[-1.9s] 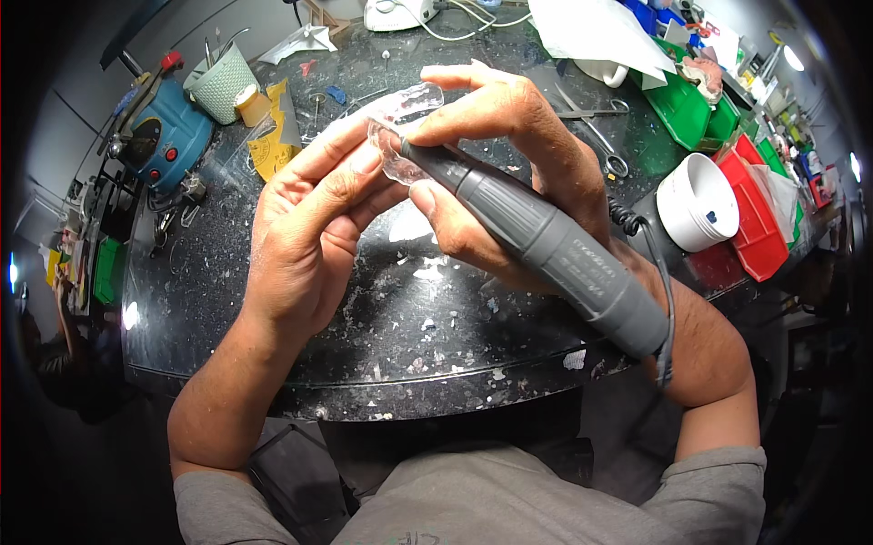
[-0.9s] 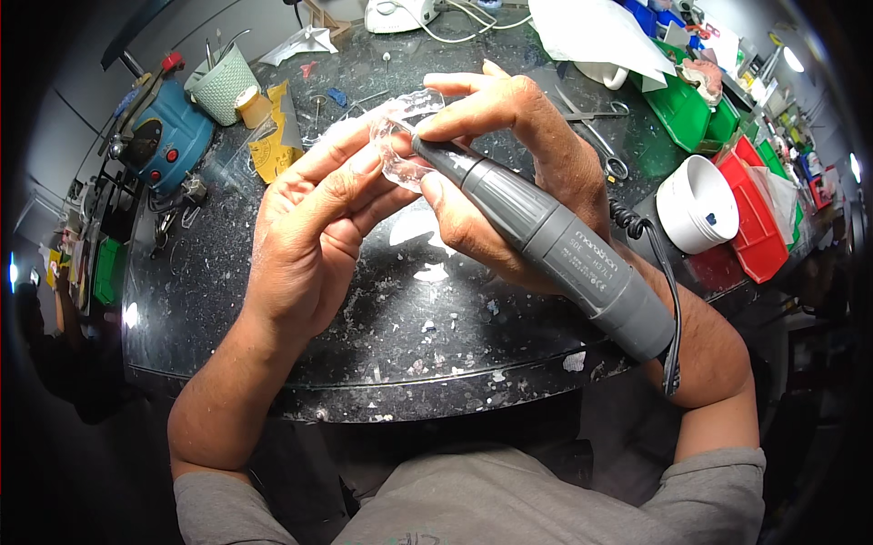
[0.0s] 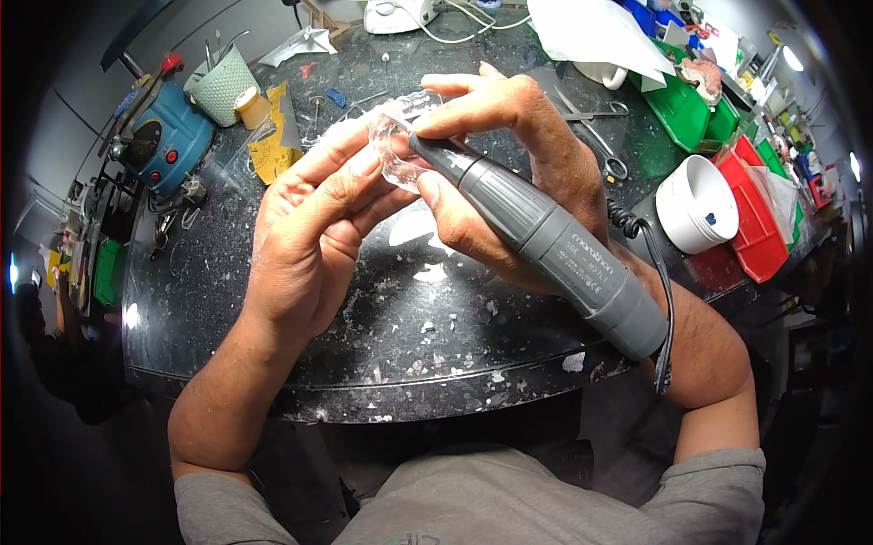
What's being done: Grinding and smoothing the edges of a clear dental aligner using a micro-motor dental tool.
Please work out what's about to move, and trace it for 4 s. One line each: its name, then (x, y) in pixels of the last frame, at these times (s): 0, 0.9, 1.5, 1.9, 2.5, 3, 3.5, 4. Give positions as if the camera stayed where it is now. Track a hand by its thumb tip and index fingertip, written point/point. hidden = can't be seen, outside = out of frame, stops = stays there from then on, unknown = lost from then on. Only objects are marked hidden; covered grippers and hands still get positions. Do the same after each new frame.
left hand: (356, 153)/(382, 119) (360, 157)/(372, 106) (356, 159)/(363, 98) (365, 164)/(371, 101) (358, 154)/(378, 112) (357, 153)/(378, 113) (362, 153)/(381, 109) (361, 159)/(372, 104)
right hand: (433, 187)/(432, 130) (437, 202)/(415, 141) (444, 197)/(424, 136) (445, 202)/(427, 138) (445, 193)/(421, 139) (444, 189)/(422, 139) (438, 191)/(418, 135) (436, 199)/(427, 140)

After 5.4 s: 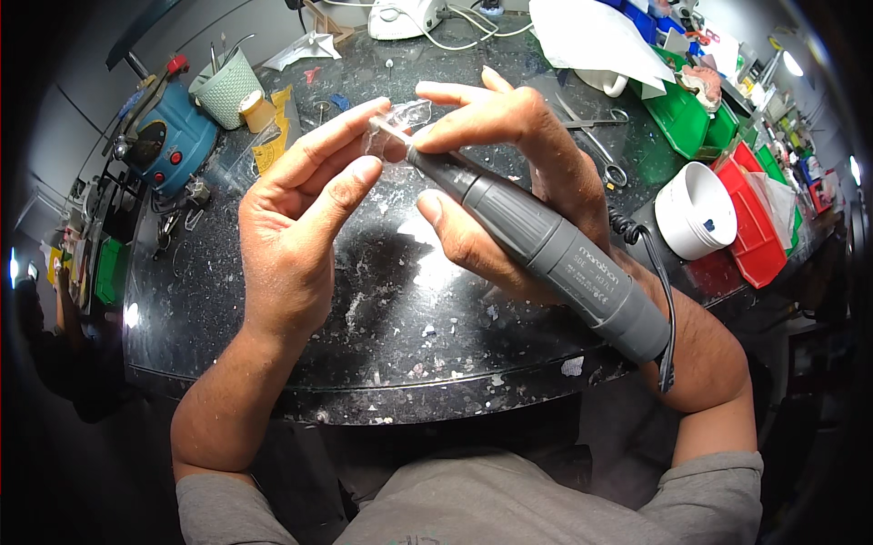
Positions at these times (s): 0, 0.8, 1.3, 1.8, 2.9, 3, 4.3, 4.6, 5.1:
clear dental aligner: (390, 129) (394, 145) (399, 148) (418, 160) (395, 153) (395, 153) (395, 151) (401, 154) (391, 160)
gray micro-motor handpiece: (543, 247) (546, 248) (590, 208) (588, 189) (562, 239) (561, 238) (557, 250) (560, 244) (555, 255)
left hand: (370, 170)/(375, 106) (381, 177)/(374, 117) (383, 174)/(382, 113) (397, 184)/(414, 138) (362, 161)/(392, 124) (360, 161)/(391, 124) (360, 158)/(388, 120) (365, 159)/(392, 121) (368, 165)/(384, 135)
right hand: (452, 206)/(430, 141) (449, 202)/(436, 143) (447, 166)/(470, 83) (456, 142)/(460, 87) (442, 193)/(439, 137) (446, 189)/(439, 136) (433, 201)/(443, 144) (428, 201)/(445, 143) (451, 199)/(445, 139)

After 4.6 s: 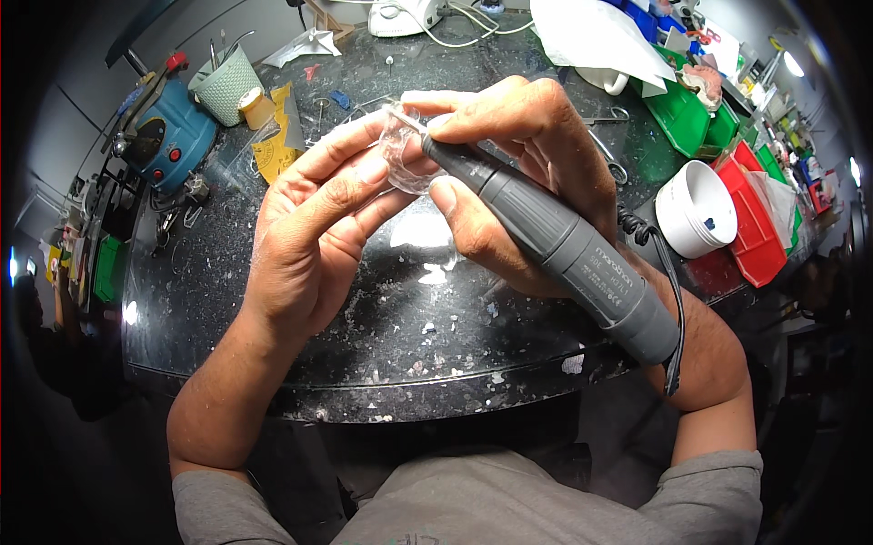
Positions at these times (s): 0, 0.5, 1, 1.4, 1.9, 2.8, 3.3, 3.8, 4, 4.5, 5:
clear dental aligner: (400, 150) (390, 157) (383, 150) (385, 148) (384, 153) (392, 148) (393, 150) (381, 156) (377, 157) (434, 188) (407, 161)
gray micro-motor handpiece: (561, 241) (555, 252) (535, 272) (539, 270) (538, 276) (538, 278) (538, 280) (533, 285) (539, 285) (579, 213) (589, 212)
left hand: (364, 155)/(390, 118) (366, 162)/(383, 132) (385, 175)/(390, 143) (381, 176)/(382, 141) (381, 183)/(378, 151) (381, 183)/(365, 157) (383, 184)/(366, 154) (379, 186)/(369, 153) (382, 187)/(376, 142) (411, 200)/(422, 156) (362, 155)/(401, 125)
right hand: (427, 198)/(445, 139) (450, 195)/(445, 135) (441, 219)/(417, 166) (432, 221)/(423, 166) (430, 224)/(417, 176) (430, 226)/(414, 179) (429, 231)/(418, 179) (422, 238)/(412, 194) (424, 234)/(414, 186) (434, 173)/(434, 93) (478, 153)/(462, 79)

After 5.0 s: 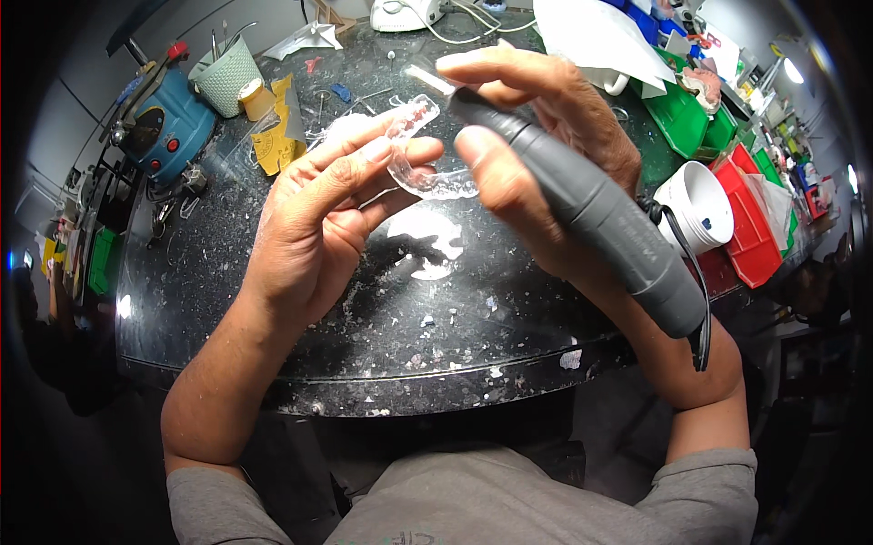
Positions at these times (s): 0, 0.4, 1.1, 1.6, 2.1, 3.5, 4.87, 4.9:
clear dental aligner: (409, 153) (400, 139) (401, 135) (399, 120) (396, 119) (394, 105) (382, 103) (381, 102)
gray micro-motor handpiece: (589, 204) (559, 225) (558, 229) (563, 232) (564, 236) (557, 215) (513, 267) (513, 266)
left hand: (365, 144)/(403, 117) (363, 148)/(396, 112) (372, 146)/(392, 102) (374, 154)/(378, 101) (378, 153)/(382, 101) (359, 141)/(366, 115) (376, 156)/(363, 128) (374, 153)/(361, 127)
right hand: (481, 144)/(468, 72) (437, 173)/(458, 115) (460, 181)/(445, 123) (443, 194)/(453, 127) (446, 198)/(452, 140) (454, 177)/(448, 126) (426, 205)/(415, 146) (426, 206)/(413, 152)

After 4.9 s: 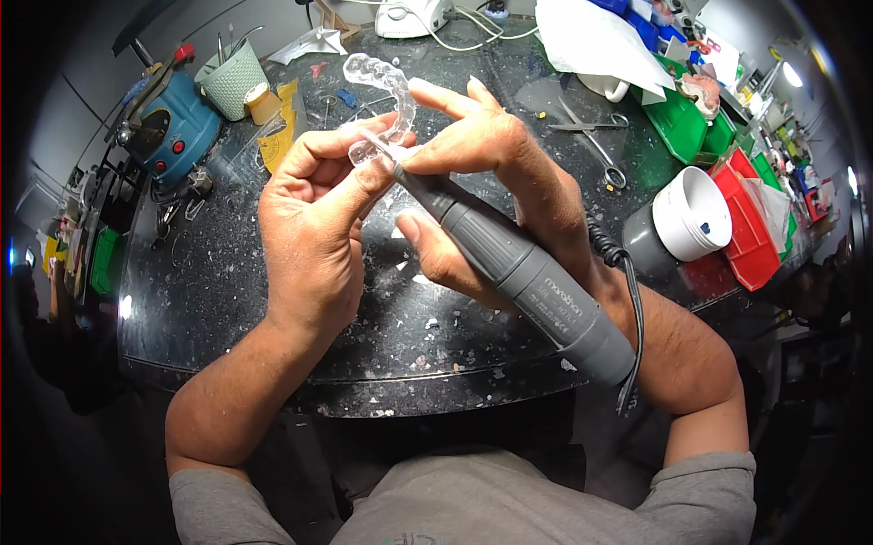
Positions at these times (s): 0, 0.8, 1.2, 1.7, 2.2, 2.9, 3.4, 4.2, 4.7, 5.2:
clear dental aligner: (393, 109) (390, 105) (390, 102) (392, 107) (391, 106) (395, 100) (399, 100) (435, 115) (420, 130) (401, 153)
gray micro-motor handpiece: (520, 270) (499, 287) (520, 274) (514, 279) (496, 287) (517, 280) (516, 280) (601, 187) (590, 197) (568, 216)
left hand: (386, 159)/(373, 132) (380, 153)/(373, 129) (380, 153)/(368, 128) (378, 155)/(364, 134) (380, 160)/(375, 138) (381, 152)/(367, 130) (378, 153)/(371, 131) (417, 166)/(415, 138) (403, 159)/(406, 157) (383, 141)/(400, 138)
right hand: (435, 211)/(426, 159) (425, 222)/(407, 170) (437, 213)/(428, 159) (432, 219)/(415, 171) (398, 252)/(394, 188) (433, 211)/(417, 167) (428, 211)/(418, 162) (470, 125)/(487, 76) (460, 141)/(469, 94) (435, 174)/(444, 116)

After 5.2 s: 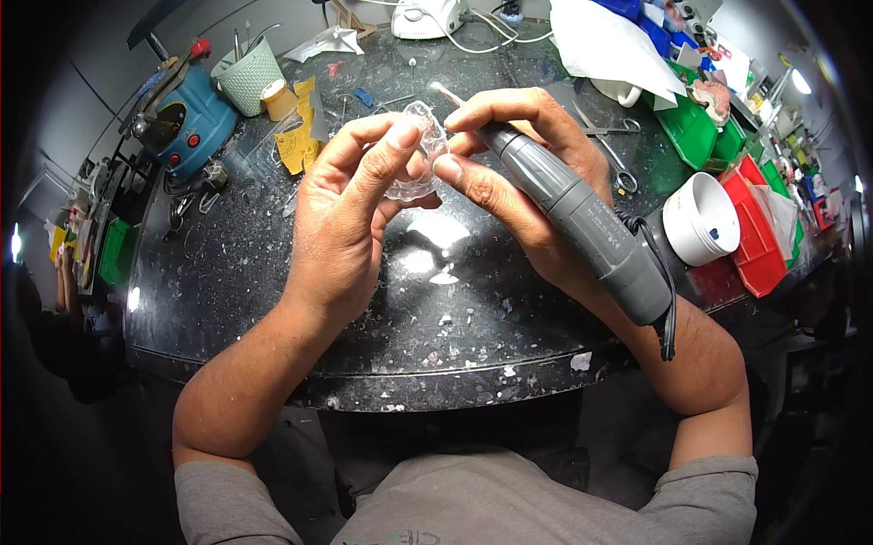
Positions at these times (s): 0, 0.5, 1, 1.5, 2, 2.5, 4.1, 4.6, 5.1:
clear dental aligner: (421, 151) (427, 147) (421, 135) (427, 131) (417, 126) (422, 126) (420, 105) stops
gray micro-motor handpiece: (581, 215) (591, 231) (573, 253) (566, 259) (571, 261) (569, 259) (590, 254) (562, 258) (566, 249)
left hand: (404, 139)/(420, 137) (419, 153)/(429, 115) (425, 158)/(421, 120) (429, 164)/(424, 124) (416, 158)/(414, 115) (415, 162)/(417, 118) (400, 151)/(389, 142) (406, 158)/(388, 150) (405, 162)/(389, 153)
right hand: (454, 172)/(464, 116) (491, 166)/(485, 98) (471, 187)/(475, 134) (466, 198)/(474, 141) (469, 203)/(474, 146) (474, 199)/(477, 141) (490, 186)/(508, 119) (468, 195)/(463, 148) (470, 196)/(467, 147)

